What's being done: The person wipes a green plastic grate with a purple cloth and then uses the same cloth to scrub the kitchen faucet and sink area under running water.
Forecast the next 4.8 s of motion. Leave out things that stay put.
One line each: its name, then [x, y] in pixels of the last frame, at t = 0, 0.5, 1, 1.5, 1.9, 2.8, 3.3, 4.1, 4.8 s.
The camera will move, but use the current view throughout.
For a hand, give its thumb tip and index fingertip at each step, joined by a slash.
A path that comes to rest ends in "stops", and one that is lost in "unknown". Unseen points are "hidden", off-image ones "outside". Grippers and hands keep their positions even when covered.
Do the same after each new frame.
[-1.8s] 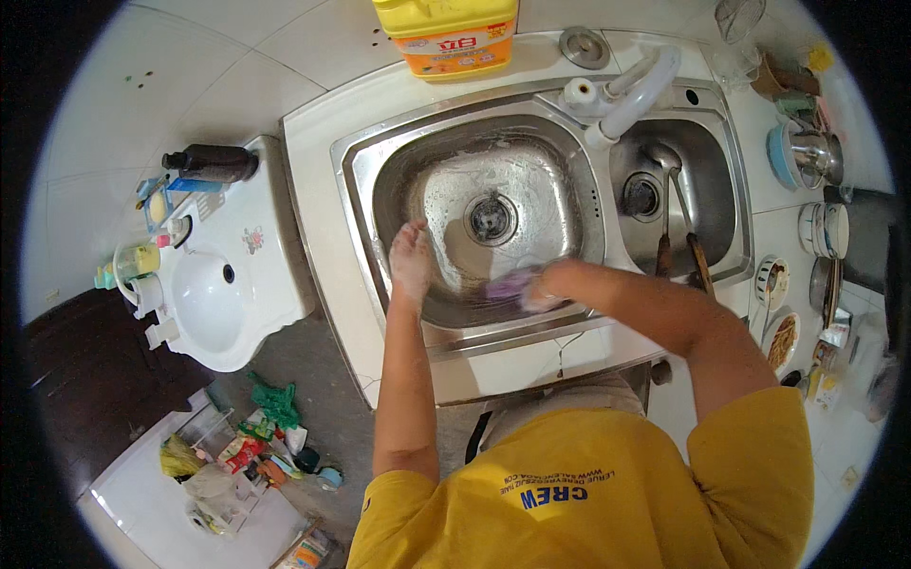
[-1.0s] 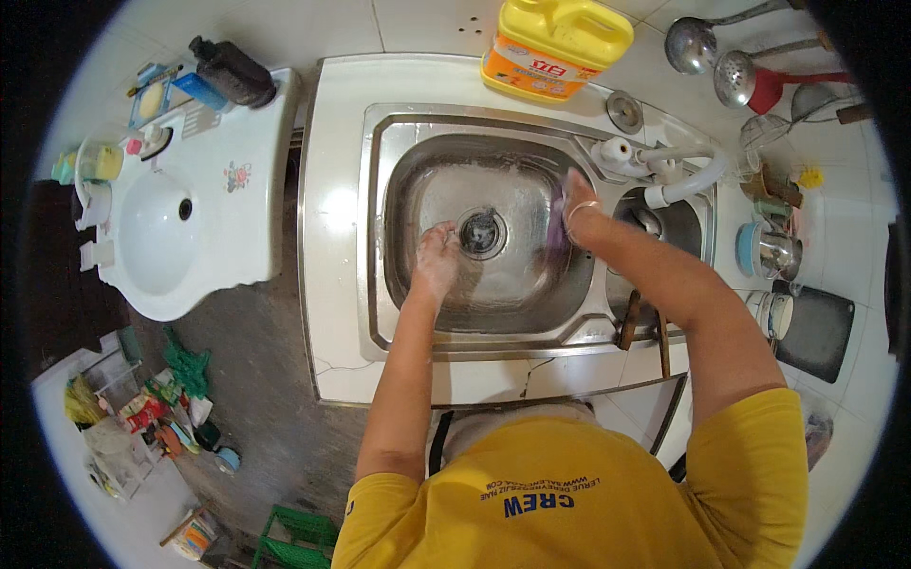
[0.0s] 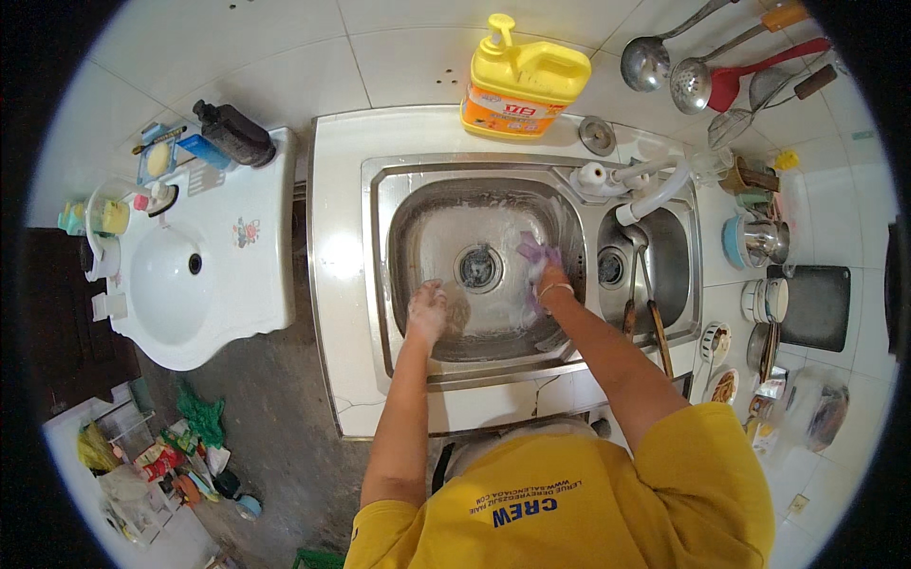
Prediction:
purple cloth: [537, 259] [419, 207] [502, 195] [387, 241] [434, 362] [473, 330] [487, 279] [498, 277] [515, 259]
left hand: [440, 294]/[438, 284] [437, 296]/[435, 286] [436, 288]/[435, 279] [373, 274]/[374, 260] [423, 275]/[425, 270] [431, 283]/[433, 281] [476, 252]/[495, 245] [482, 258]/[495, 249] [508, 260]/[517, 248]
right hand: [541, 278]/[545, 266] [436, 202]/[444, 192] [507, 189]/[516, 176] [374, 247]/[374, 237] [440, 377]/[437, 368] [463, 336]/[456, 340] [494, 291]/[494, 267] [509, 290]/[508, 278] [513, 242]/[513, 223]

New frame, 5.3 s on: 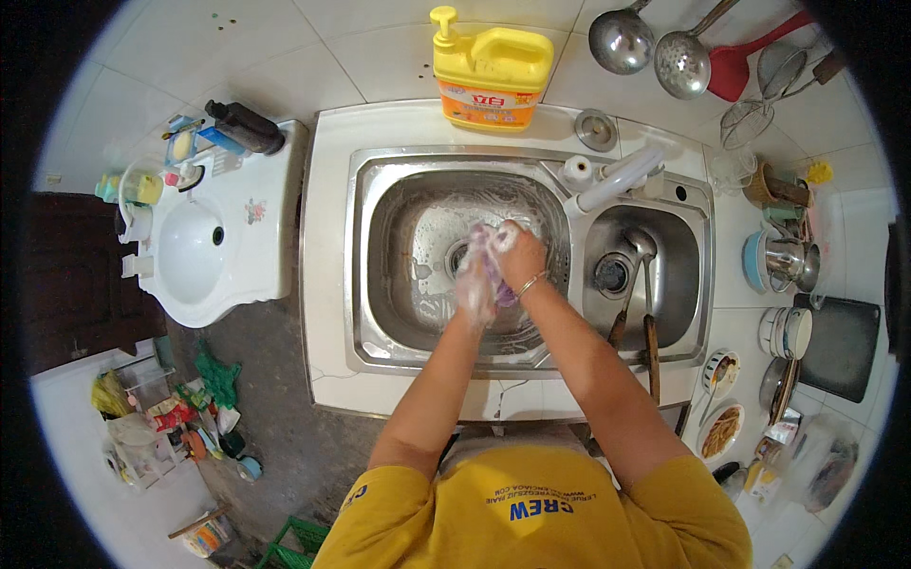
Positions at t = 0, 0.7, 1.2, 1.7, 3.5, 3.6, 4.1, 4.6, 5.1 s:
purple cloth: [492, 267] [469, 271] [500, 274] [463, 261] [493, 287] [506, 263] [497, 281] [486, 248] [472, 254]
left hand: [473, 244]/[492, 242] [470, 250]/[480, 245] [487, 246]/[508, 247] [441, 234]/[438, 219] [496, 264]/[496, 252] [498, 255]/[498, 247] [469, 248]/[490, 248] [489, 227]/[494, 231] [462, 234]/[479, 235]
right hand: [485, 248]/[495, 237] [468, 272]/[477, 263] [509, 225]/[520, 224] [496, 265]/[484, 272] [482, 239]/[490, 233] [502, 225]/[505, 216] [494, 234]/[498, 231] [497, 251]/[504, 242] [463, 266]/[471, 260]

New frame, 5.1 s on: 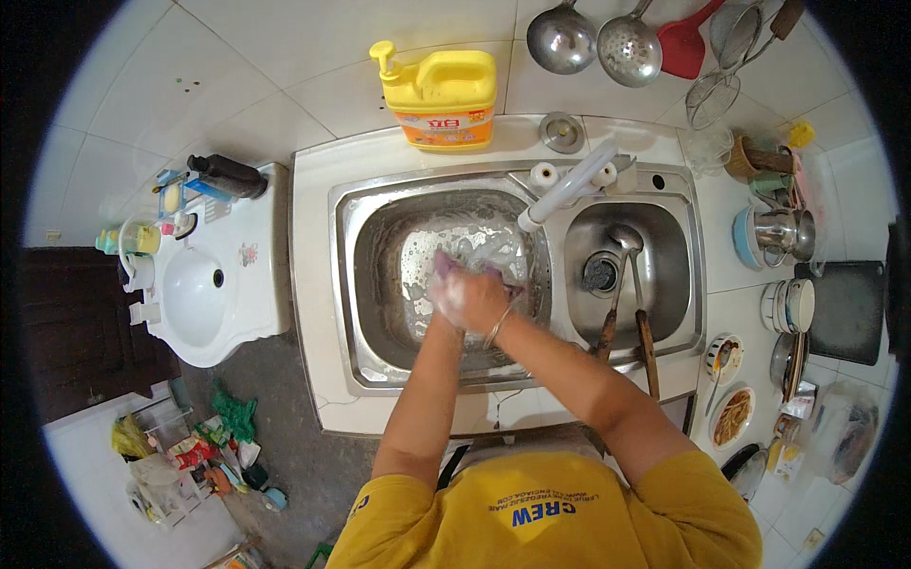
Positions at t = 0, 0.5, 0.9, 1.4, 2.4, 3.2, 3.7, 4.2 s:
purple cloth: [455, 272] [493, 271] [466, 285] [480, 304] [496, 264] [471, 271] [487, 293] [462, 275]
left hand: [445, 254]/[462, 252] [464, 246]/[486, 242] [454, 261]/[462, 257] [468, 259]/[488, 258] [441, 256]/[464, 260] [433, 258]/[441, 253] [467, 251]/[493, 252] [414, 262]/[433, 256]
right hand: [447, 285]/[456, 278] [491, 245]/[489, 245] [457, 285]/[464, 282] [460, 276]/[466, 267] [461, 271]/[474, 259] [500, 239]/[495, 238] [472, 238]/[481, 241] [485, 265]/[488, 249]

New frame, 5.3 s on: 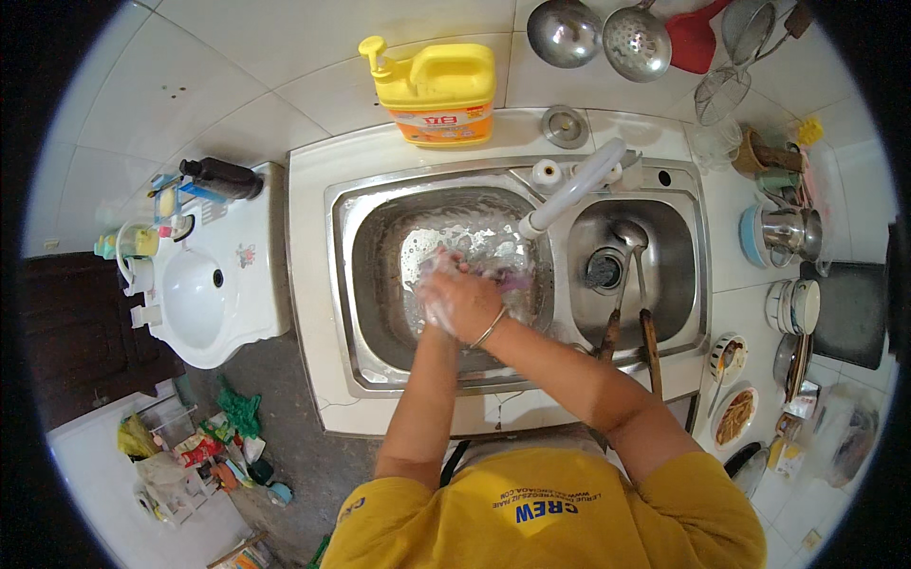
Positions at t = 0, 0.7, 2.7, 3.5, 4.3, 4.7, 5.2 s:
purple cloth: [487, 280] [456, 271] [443, 256] [494, 258] [497, 227] [491, 248] [495, 259]
left hand: [437, 258]/[447, 246] [417, 256]/[436, 250] [415, 233]/[429, 226] [490, 229]/[504, 226] [474, 230]/[491, 226] [484, 246]/[498, 234] [475, 235]/[494, 239]
right hand: [432, 288]/[442, 280] [484, 237]/[470, 236] [460, 251]/[462, 243] [482, 247]/[498, 249] [495, 232]/[498, 215] [496, 246]/[485, 228] [490, 265]/[494, 259]

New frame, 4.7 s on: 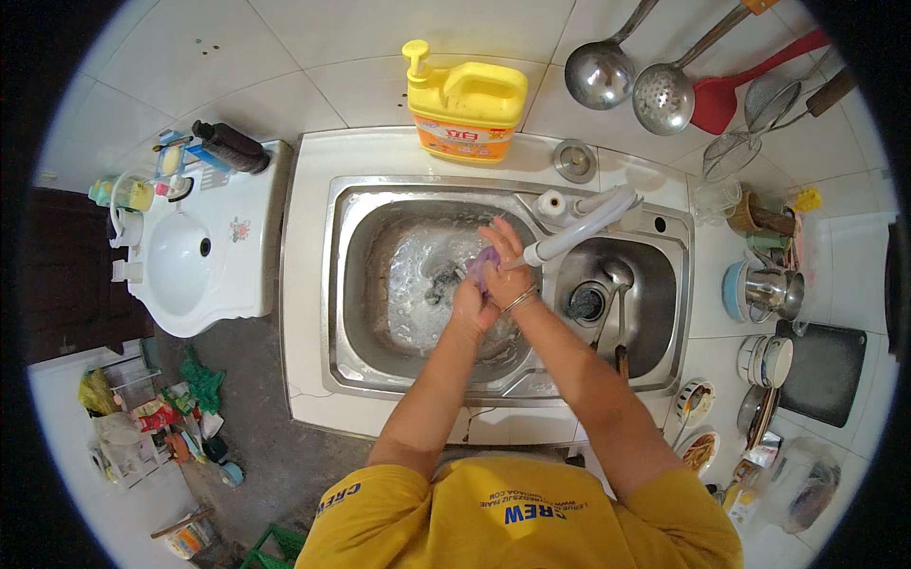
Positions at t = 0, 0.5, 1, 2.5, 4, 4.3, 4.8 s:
purple cloth: [483, 266] [485, 277] [460, 294] [481, 290] [450, 285] [489, 296] [473, 271]
left hand: [475, 263]/[490, 254] [468, 251]/[485, 258] [451, 266]/[454, 257] [462, 254]/[475, 257] [446, 265]/[468, 266] [467, 259]/[485, 258] [444, 272]/[456, 274]
right hand: [488, 265]/[481, 246] [480, 283]/[485, 277] [474, 293]/[470, 273] [481, 245]/[482, 254] [444, 290]/[450, 285] [478, 258]/[486, 263] [491, 238]/[497, 254]

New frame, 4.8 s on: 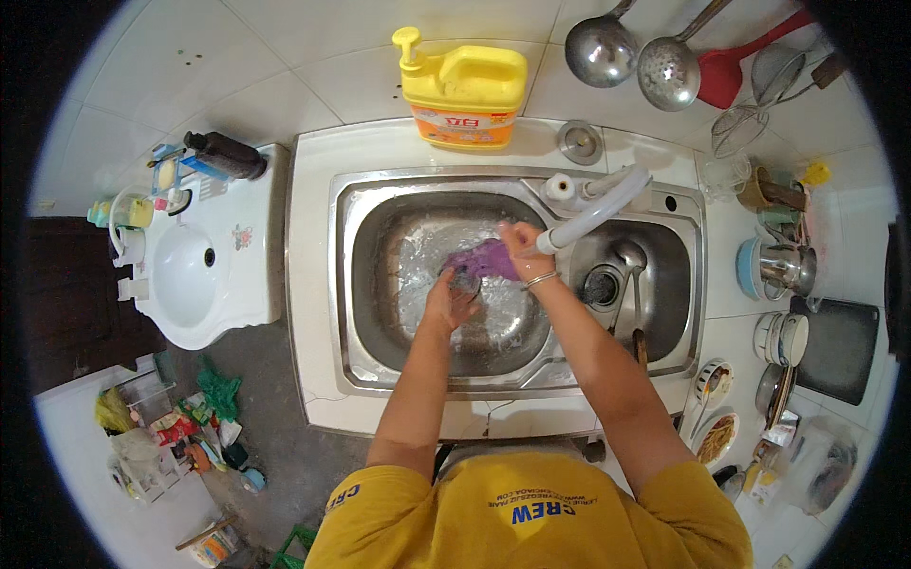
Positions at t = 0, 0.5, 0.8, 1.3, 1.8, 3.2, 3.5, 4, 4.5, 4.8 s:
purple cloth: [485, 260] [498, 275] [484, 283] [485, 269] [500, 256] [494, 279] [485, 263] [489, 258] [488, 266] [500, 256]
left hand: [456, 263]/[468, 264] [443, 249]/[498, 242] [460, 270]/[474, 273] [477, 244]/[493, 242] [474, 257]/[491, 255] [477, 251]/[490, 249] [455, 244]/[472, 242] [466, 249]/[490, 241] [448, 258]/[458, 247] [483, 277]/[491, 271]
right hand: [502, 226]/[509, 242] [524, 236]/[502, 240] [494, 265]/[496, 255] [483, 261]/[496, 261] [505, 247]/[508, 239] [488, 256]/[493, 250] [499, 258]/[494, 250] [507, 262]/[502, 246] [530, 233]/[518, 232] [521, 225]/[503, 226]

